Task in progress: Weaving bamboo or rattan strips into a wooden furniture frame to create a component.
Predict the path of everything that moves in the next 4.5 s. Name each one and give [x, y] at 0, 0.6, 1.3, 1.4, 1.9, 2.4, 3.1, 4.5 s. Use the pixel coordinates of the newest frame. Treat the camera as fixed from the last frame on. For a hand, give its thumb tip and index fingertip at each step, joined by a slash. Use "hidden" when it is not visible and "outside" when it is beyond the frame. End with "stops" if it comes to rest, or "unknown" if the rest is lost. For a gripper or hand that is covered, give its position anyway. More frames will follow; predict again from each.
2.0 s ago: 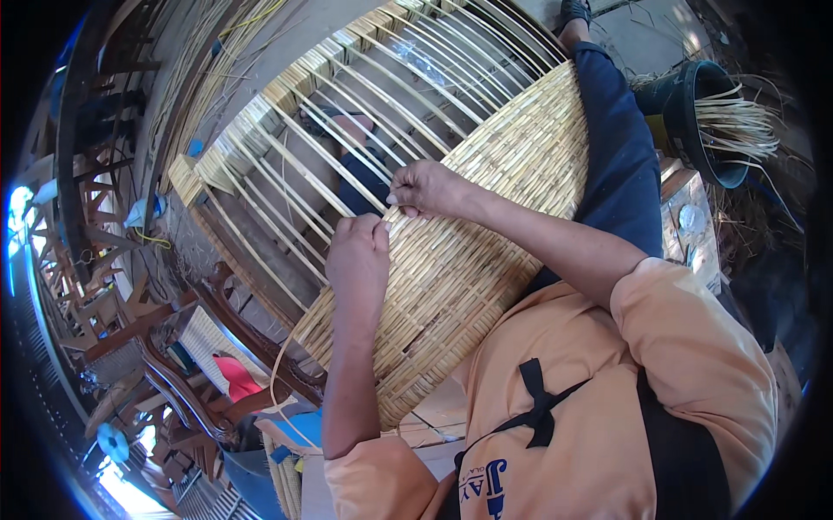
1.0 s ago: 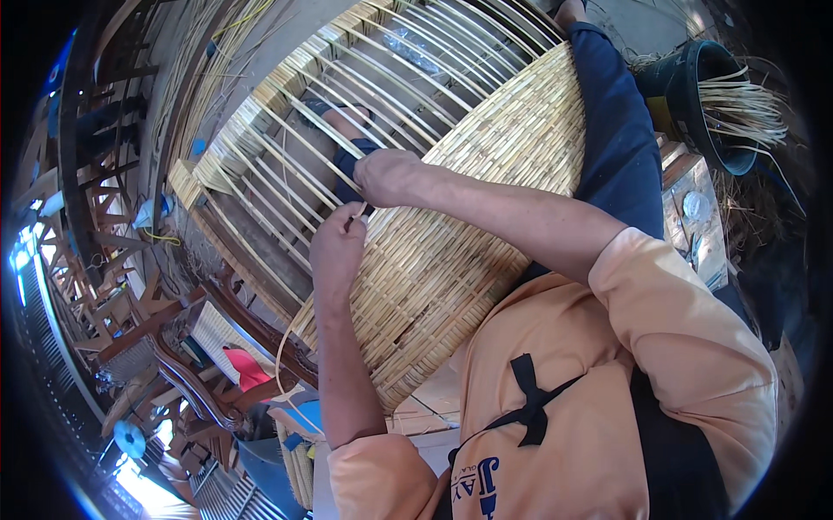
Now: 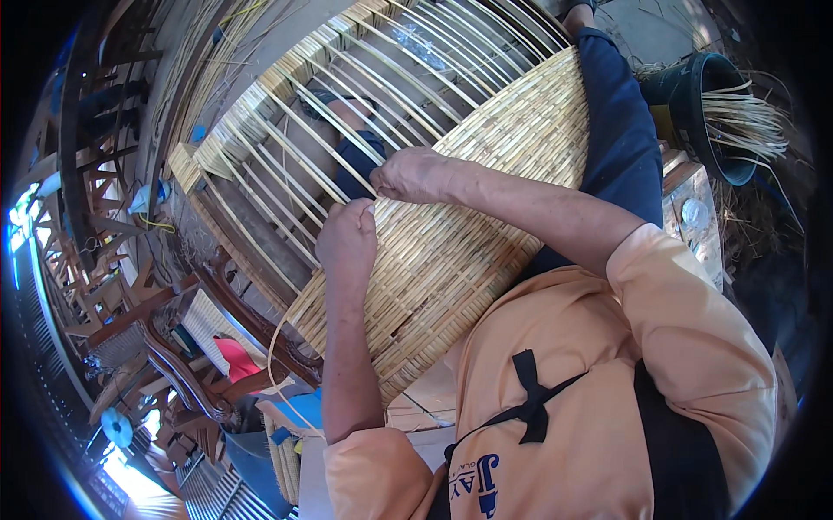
long thin rattan strip: [282, 321] [304, 302] [304, 284] [305, 286] [296, 292] hidden hidden [277, 321]
small glue applicator stick: hidden hidden hidden [676, 226] [699, 217] [703, 234] [685, 225] [464, 172]
left hand: [365, 210]/[367, 203] [356, 223]/[355, 211] [348, 211]/[350, 190] [349, 212]/[351, 191] [343, 219]/[339, 199] [355, 204]/[344, 181] [672, 224]/[683, 200] [351, 224]/[347, 217]
right hand: [383, 192]/[385, 190] [427, 177]/[419, 173] [674, 237]/[676, 231] [673, 239]/[676, 232] [703, 248]/[702, 236] [709, 256]/[708, 247] [693, 243]/[686, 229] [501, 175]/[491, 166]

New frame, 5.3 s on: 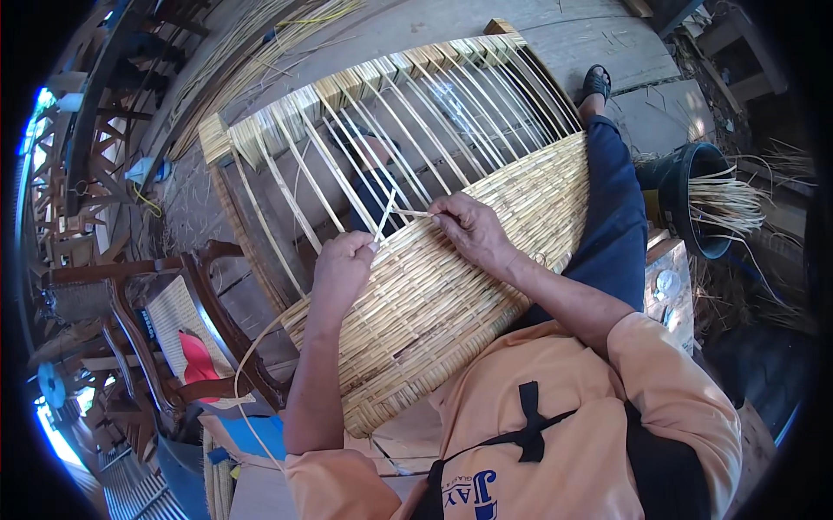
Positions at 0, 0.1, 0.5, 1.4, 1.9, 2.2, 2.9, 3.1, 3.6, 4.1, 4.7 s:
long thin rattan strip: [271, 326] [271, 325] [269, 324] [272, 325] [274, 323] [276, 321] [289, 314] [277, 324] [285, 317] stops
small glue applicator stick: [416, 213] [419, 210] [413, 222] [419, 206] [418, 202] [419, 202] [473, 195] [647, 208] hidden hidden hidden
left hand: [373, 247]/[373, 244] [374, 247]/[374, 244] [373, 244]/[375, 242] [372, 248]/[375, 243] [372, 248]/[375, 243] [371, 247]/[373, 244] [367, 248]/[368, 243] [350, 249]/[349, 247] [369, 243]/[358, 249] [364, 241]/[355, 256] [370, 236]/[359, 251]
right hand: [438, 218]/[434, 212] [439, 216]/[434, 209] [435, 228]/[429, 220] [438, 215]/[432, 206] [437, 208]/[437, 202] [437, 209]/[434, 203] [496, 210]/[495, 200] [646, 234]/[652, 225] [632, 220]/[633, 208] [400, 201]/[394, 200] [413, 218]/[418, 226]

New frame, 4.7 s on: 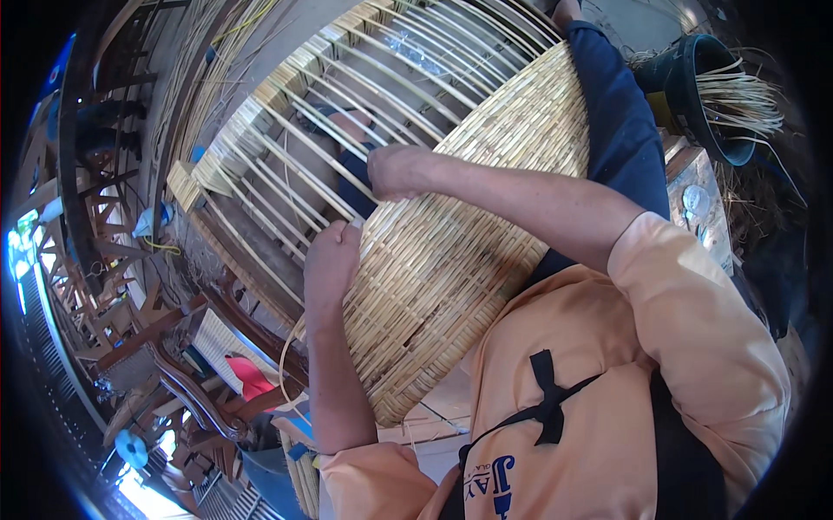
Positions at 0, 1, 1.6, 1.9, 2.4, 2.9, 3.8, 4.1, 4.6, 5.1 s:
long thin rattan strip: [294, 330] [294, 328] [293, 332] [293, 337] [289, 336] [292, 327] [289, 336] [284, 354] [289, 354] [284, 363]
left hand: [352, 226]/[349, 242] [357, 229]/[350, 248] [263, 309]/[265, 311] [270, 322]/[282, 342] [265, 329]/[275, 348] [376, 251]/[366, 230] [306, 359]/[319, 344] [283, 354]/[291, 326] [285, 343]/[293, 324] [303, 315]/[309, 300]
right hand: [393, 192]/[400, 199] [403, 206]/[387, 202] [384, 218]/[362, 207] [379, 226]/[366, 211] [391, 246]/[368, 232] [418, 201]/[390, 183] [380, 269]/[361, 233] [344, 296]/[324, 295] [323, 311]/[312, 312] [322, 307]/[305, 305]

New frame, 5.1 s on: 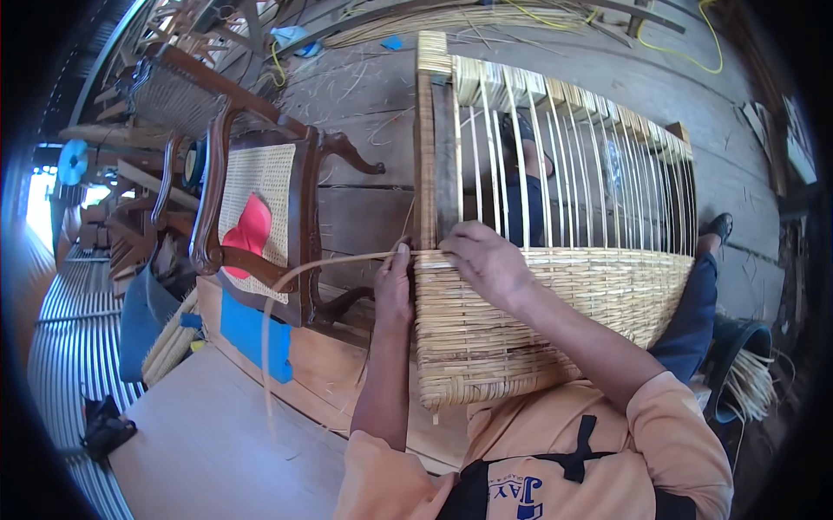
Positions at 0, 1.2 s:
wooden furniture frame with woven rattan: [547, 250] [647, 262]
left hand: [403, 244]/[413, 239] [414, 261]/[411, 239]
right hand: [460, 260]/[448, 244] [575, 352]/[599, 322]

